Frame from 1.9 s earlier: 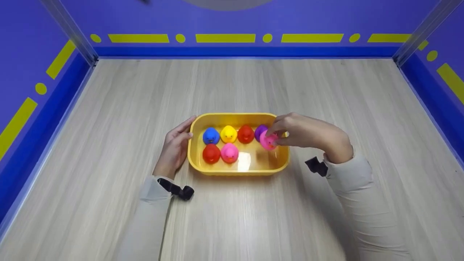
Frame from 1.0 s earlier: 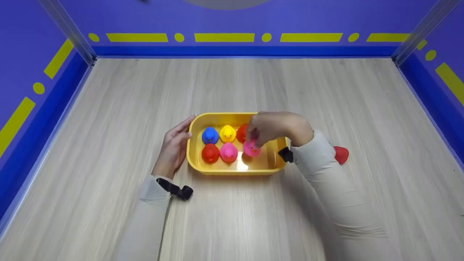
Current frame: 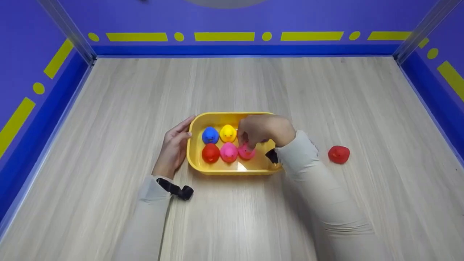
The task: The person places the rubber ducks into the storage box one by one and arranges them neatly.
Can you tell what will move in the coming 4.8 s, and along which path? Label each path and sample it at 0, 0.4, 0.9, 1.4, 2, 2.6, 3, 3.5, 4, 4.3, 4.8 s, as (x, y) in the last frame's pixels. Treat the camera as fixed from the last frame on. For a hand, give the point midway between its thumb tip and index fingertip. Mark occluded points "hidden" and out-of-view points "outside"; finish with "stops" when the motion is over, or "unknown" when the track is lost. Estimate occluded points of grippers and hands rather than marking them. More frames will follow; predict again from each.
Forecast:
right hand: (250, 153) (250, 153) (250, 152) (251, 150) (253, 145) (273, 139) (291, 138) (311, 142) (326, 148) (334, 150) (341, 154)

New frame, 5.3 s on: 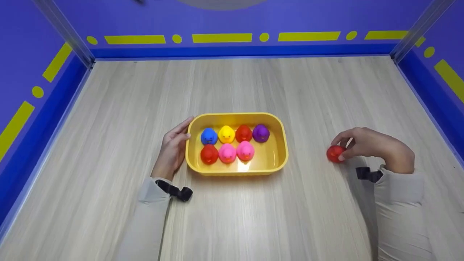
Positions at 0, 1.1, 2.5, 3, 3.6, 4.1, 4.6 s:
red rubber duck: (336, 154) (331, 153) (312, 142) (303, 136) (293, 132) (281, 132) (272, 139)
right hand: (338, 156) (334, 156) (316, 147) (306, 144) (295, 140) (285, 139) (277, 144)

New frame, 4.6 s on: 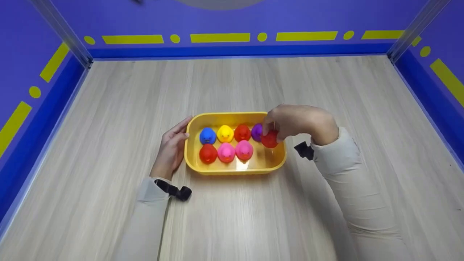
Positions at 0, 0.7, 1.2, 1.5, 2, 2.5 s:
red rubber duck: (270, 138) (261, 147) stops
right hand: (276, 143) (266, 150) (265, 150) (265, 151) stops

